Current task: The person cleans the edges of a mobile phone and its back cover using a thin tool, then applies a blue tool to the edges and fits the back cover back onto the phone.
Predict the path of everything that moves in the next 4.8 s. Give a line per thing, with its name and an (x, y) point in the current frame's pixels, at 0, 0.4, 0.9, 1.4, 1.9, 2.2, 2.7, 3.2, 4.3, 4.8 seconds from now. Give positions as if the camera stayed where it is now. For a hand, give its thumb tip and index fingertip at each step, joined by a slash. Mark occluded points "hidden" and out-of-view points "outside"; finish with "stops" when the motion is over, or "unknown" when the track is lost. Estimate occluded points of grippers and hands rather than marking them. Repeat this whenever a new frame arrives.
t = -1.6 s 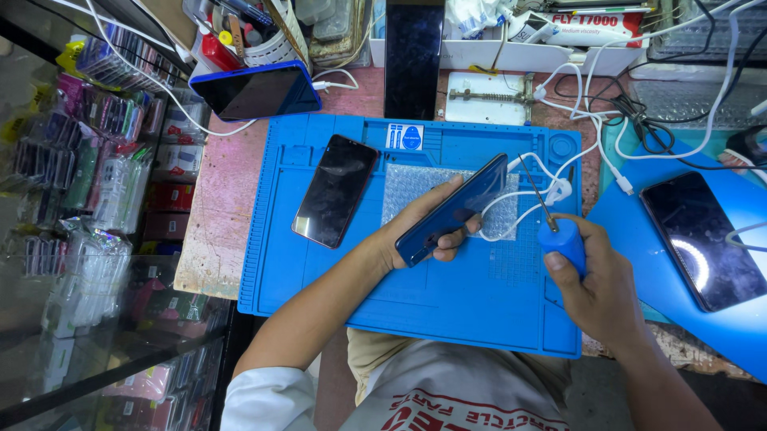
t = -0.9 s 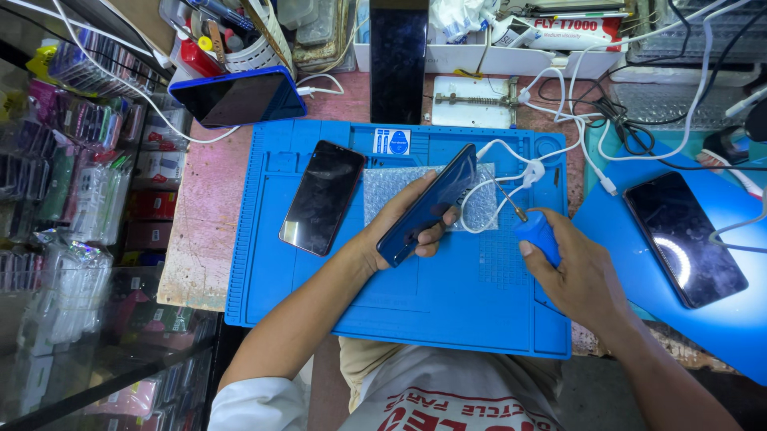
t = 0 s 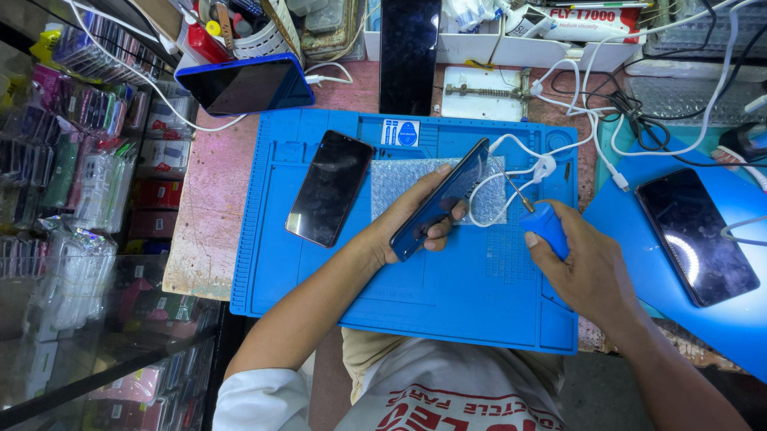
blue smartphone: (440, 200) (439, 198) (437, 199) (437, 198) (452, 235) (459, 204) (392, 227) (397, 239) stops
blue rotary tool with thin metal rod: (545, 230) (533, 232) (514, 244) (498, 258) (534, 239) (547, 238) (494, 269) (527, 293) (532, 291) (534, 306)
left hand: (441, 164)/(447, 202) (439, 160)/(475, 188) (434, 160)/(472, 188) (433, 158)/(469, 187) (453, 194)/(495, 229) (380, 142)/(453, 179) (377, 213)/(380, 194) (380, 226)/(385, 206) (387, 229)/(389, 210) (385, 228)/(395, 220)
right hand: (530, 239)/(544, 207) (516, 241)/(533, 207) (500, 257)/(513, 218) (485, 272)/(494, 230) (522, 259)/(513, 219) (538, 223)/(523, 209) (481, 283)/(479, 242) (512, 309)/(517, 265) (522, 313)/(519, 258) (522, 328)/(517, 270)

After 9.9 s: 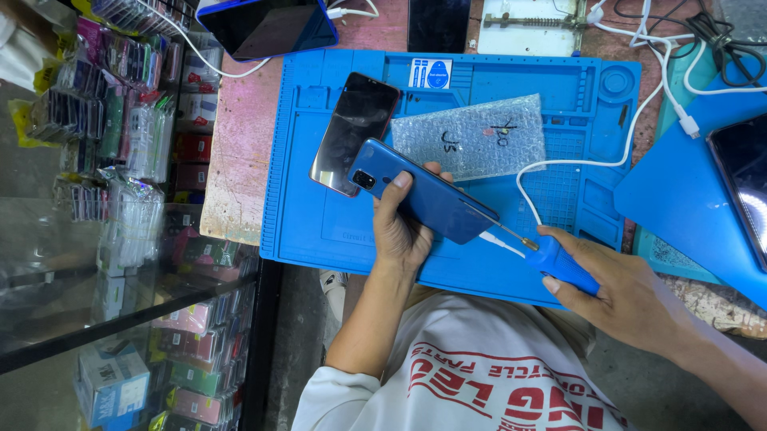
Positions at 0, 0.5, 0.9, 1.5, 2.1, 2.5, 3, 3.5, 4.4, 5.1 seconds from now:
blue smartphone: (423, 190) (424, 191) (423, 192) (423, 190) (428, 185) (424, 186) (421, 188) (425, 188) (461, 152) (490, 142)
blue rotary tool with thin metal rod: (561, 263) (562, 263) (562, 265) (555, 265) (539, 237) (533, 231) (526, 230) (534, 240) (530, 205) (596, 237)
left hand: (406, 177)/(418, 169) (408, 176)/(420, 169) (409, 178)/(418, 169) (409, 176)/(419, 169) (424, 172)/(432, 157) (419, 171)/(428, 157) (416, 175)/(422, 158) (418, 173)/(427, 159) (447, 137)/(453, 122) (494, 146)/(481, 91)
right hand: (545, 286)/(543, 227) (545, 284)/(544, 225) (543, 286)/(541, 226) (544, 289)/(536, 225) (523, 258)/(519, 201) (521, 247)/(523, 190) (511, 254)/(512, 195) (525, 257)/(523, 203) (524, 213)/(518, 164) (586, 258)/(593, 195)

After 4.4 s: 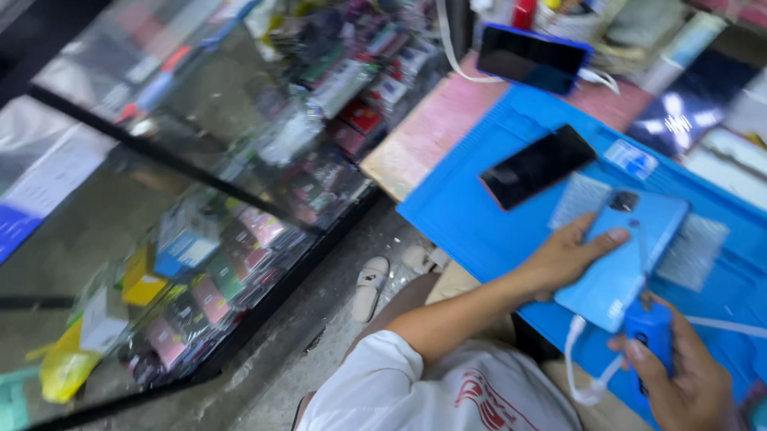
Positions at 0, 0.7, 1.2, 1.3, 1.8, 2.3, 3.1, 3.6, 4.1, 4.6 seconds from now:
blue smartphone: (622, 257) (647, 267) (637, 266) stops
blue rotary tool with thin metal rod: (648, 341) (715, 403) (704, 408) (707, 407) (709, 411) (716, 408) (703, 408) (702, 409) (700, 410) (731, 403)
left hand: (623, 238)/(626, 233) (661, 270)/(660, 226) (650, 273)/(651, 221) (647, 271)/(651, 216) (647, 275)/(652, 213) (649, 278)/(653, 218) (644, 263)/(639, 222) (644, 262)/(642, 223) (644, 263)/(643, 225) (651, 267)/(648, 217)
right hand: (640, 343)/(656, 302) (693, 415)/(731, 366) (677, 416)/(712, 369) (688, 420)/(716, 368) (685, 420)/(712, 372) (696, 419)/(722, 368) (675, 420)/(705, 370) (676, 418)/(705, 368) (670, 420)/(699, 365) (704, 411)/(741, 369)

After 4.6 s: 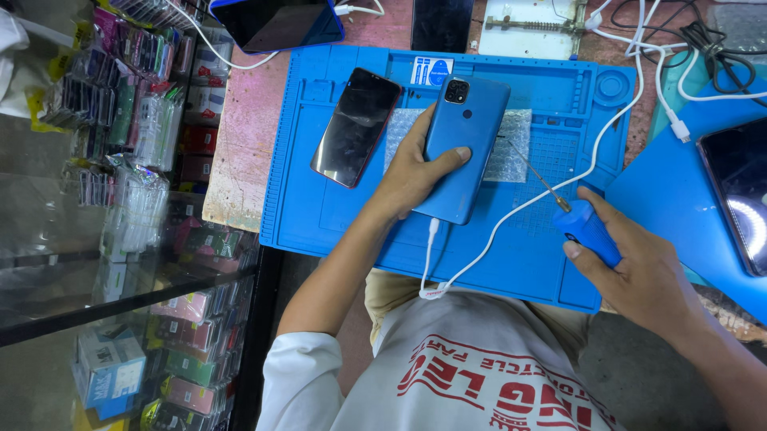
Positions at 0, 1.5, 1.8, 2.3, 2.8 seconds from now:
blue smartphone: (461, 150) (434, 149) stops
blue rotary tool with thin metal rod: (587, 232) (550, 270) (548, 261) (542, 268) (538, 269)
left hand: (469, 153)/(451, 98) (345, 127)/(363, 130) (505, 231)/(507, 217) (505, 223)/(505, 227) (477, 199)/(484, 203)
right hand: (570, 253)/(584, 196) (531, 289)/(544, 240) (533, 274)/(541, 231) (529, 279)/(533, 238) (524, 282)/(531, 242)

